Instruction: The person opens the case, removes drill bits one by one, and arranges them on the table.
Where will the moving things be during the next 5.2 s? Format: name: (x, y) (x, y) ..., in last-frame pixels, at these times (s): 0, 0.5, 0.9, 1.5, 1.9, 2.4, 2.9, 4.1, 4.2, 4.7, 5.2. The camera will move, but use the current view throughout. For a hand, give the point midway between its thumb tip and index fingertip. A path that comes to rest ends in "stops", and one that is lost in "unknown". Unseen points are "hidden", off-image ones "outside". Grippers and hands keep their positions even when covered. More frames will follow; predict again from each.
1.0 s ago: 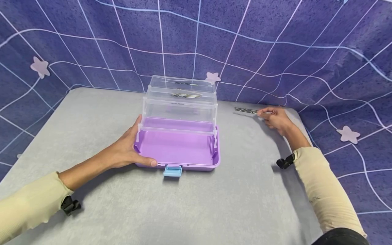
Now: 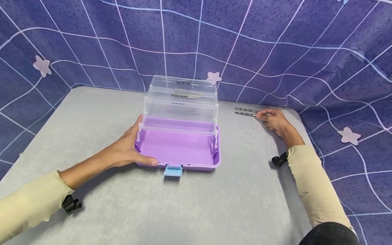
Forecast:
right hand: (253, 116) (252, 116) (252, 116) (250, 111) (239, 104) (226, 93) (214, 84) (194, 85) stops

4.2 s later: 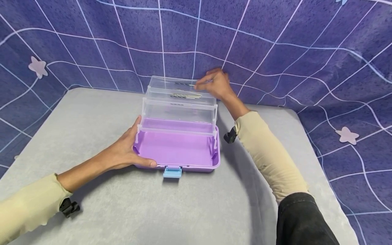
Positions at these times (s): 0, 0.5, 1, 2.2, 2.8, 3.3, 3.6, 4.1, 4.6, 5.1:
short dark drill bit: (186, 84) (185, 85) (186, 84) (197, 79) (212, 81) (223, 86) (230, 89) (237, 100) (244, 114) (244, 117)
right hand: (192, 85) (191, 86) (191, 86) (205, 81) (218, 83) (229, 87) (236, 91) (243, 101) (250, 114) (250, 117)

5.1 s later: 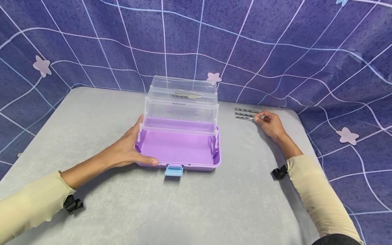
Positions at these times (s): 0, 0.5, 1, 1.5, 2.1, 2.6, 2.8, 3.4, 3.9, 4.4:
right hand: (251, 118) (251, 118) (250, 119) (250, 119) (249, 113) (242, 106) (238, 102) (221, 92) (206, 86) (197, 89)

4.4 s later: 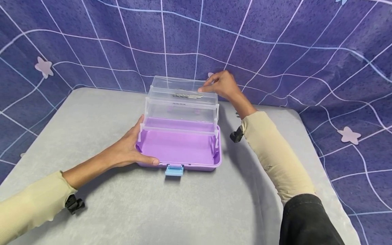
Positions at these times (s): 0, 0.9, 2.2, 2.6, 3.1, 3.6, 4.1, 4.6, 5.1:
thin silver drill bit: (190, 92) (196, 88) (208, 86) (218, 87) (230, 92) (242, 99) (247, 110) (248, 119) (248, 121)
right hand: (198, 89) (204, 90) (217, 86) (227, 88) (239, 93) (250, 100) (254, 112) (256, 118) (255, 121)

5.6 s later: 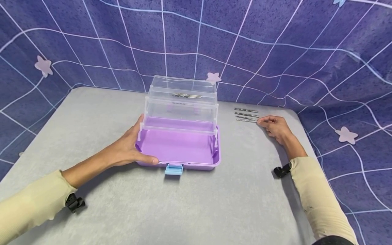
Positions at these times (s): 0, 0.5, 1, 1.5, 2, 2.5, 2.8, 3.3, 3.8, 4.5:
right hand: (254, 122) (253, 123) (253, 122) (252, 119) (248, 110) (235, 101) (227, 95) (209, 91) (198, 96) (197, 98)

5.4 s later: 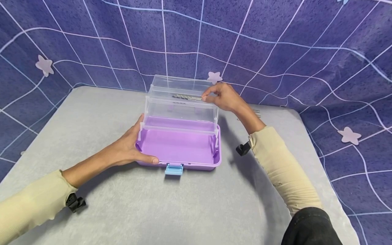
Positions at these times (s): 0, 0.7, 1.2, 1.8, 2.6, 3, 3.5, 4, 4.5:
thin silver drill bit: (189, 97) (192, 96) (196, 94) (213, 91) (237, 97) (246, 106) (249, 122) stops
right hand: (199, 99) (202, 97) (206, 94) (222, 91) (246, 97) (254, 107) (257, 121) (256, 125) (256, 125)

